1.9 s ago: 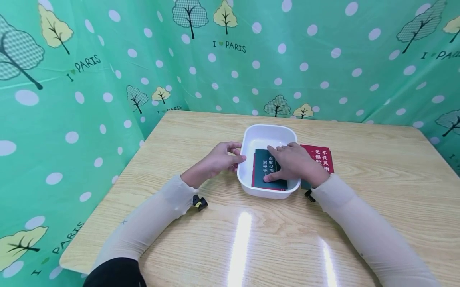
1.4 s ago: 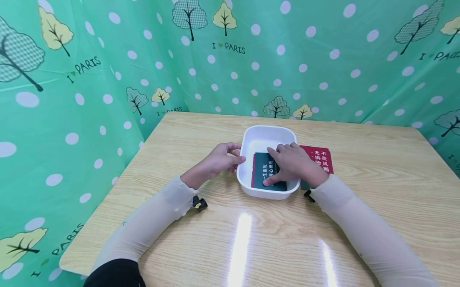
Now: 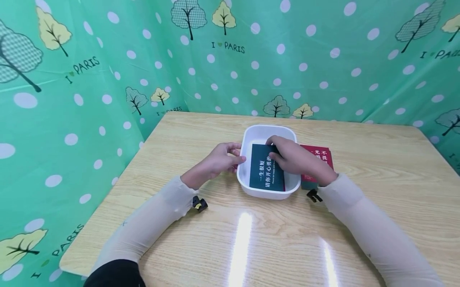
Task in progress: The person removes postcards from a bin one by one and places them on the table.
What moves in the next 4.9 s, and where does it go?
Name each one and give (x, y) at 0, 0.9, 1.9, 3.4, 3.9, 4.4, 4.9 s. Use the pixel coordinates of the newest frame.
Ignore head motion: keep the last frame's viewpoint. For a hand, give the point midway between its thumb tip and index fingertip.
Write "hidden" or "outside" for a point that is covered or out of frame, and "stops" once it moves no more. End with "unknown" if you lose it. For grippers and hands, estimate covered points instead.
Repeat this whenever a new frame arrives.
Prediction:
dark green postcard with white text: (267, 167) (287, 142) (331, 133) (317, 164) stops
right hand: (265, 152) (298, 120) (344, 106) (315, 148) (313, 152) (312, 151) (305, 135)

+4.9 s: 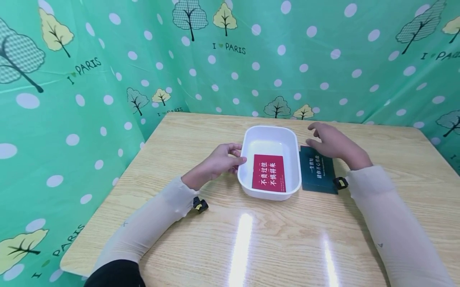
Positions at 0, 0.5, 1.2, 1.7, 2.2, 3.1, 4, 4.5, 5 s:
red postcard with white text: (268, 173) (268, 173) (268, 173) (269, 173) (269, 171) (269, 169) (270, 164) (278, 148) (297, 130)
right hand: (306, 135) (291, 137) (269, 157) (266, 166) (267, 168) (266, 164) (270, 148) (285, 129) (311, 109)

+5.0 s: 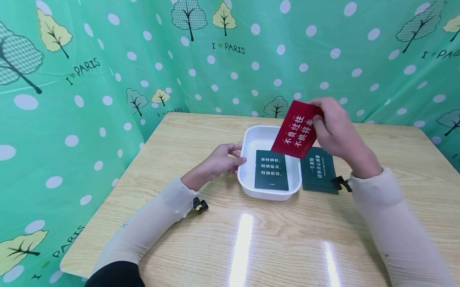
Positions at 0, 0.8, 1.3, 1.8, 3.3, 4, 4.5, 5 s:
red postcard with white text: (297, 130) (329, 127) (322, 146) (318, 159) (317, 168) stops
right hand: (311, 109) (344, 103) (327, 124) (317, 144) (312, 155) (295, 133) (278, 140) (268, 151)

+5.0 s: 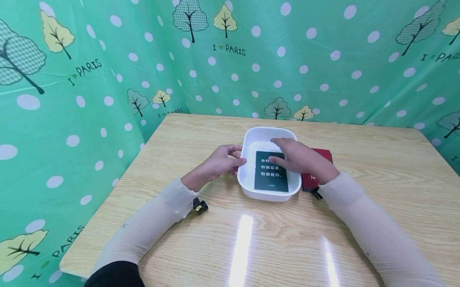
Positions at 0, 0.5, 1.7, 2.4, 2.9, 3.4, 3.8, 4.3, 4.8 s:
dark green postcard with three lines of text: (271, 171) (271, 171) (270, 174) (269, 172) (269, 171) (268, 169) (275, 162) (291, 141) (311, 132)
right hand: (268, 152) (267, 162) (266, 170) (266, 166) (265, 160) (268, 152) (277, 140) (299, 121) (324, 110)

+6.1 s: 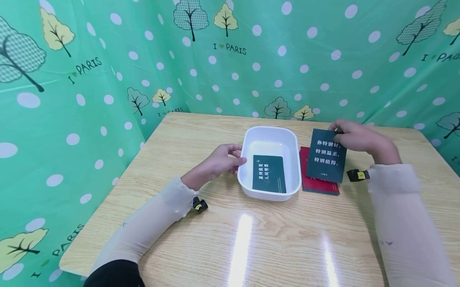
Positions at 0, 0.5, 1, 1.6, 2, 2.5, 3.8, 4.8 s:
dark green postcard with three lines of text: (327, 155) (320, 162) (317, 166) stops
right hand: (331, 135) (319, 146) (314, 152) (311, 156) (312, 157) (311, 156) (268, 151) (264, 166)

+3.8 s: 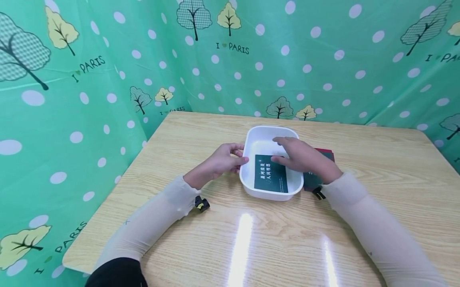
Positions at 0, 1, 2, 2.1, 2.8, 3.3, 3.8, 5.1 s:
dark green postcard with two lines of text: (271, 173) (271, 173) (272, 170) (272, 170) (274, 168) (276, 164) (282, 150) (331, 138)
right hand: (271, 151) (267, 166) (269, 164) (269, 162) (271, 150) (276, 140) (289, 127) (342, 111)

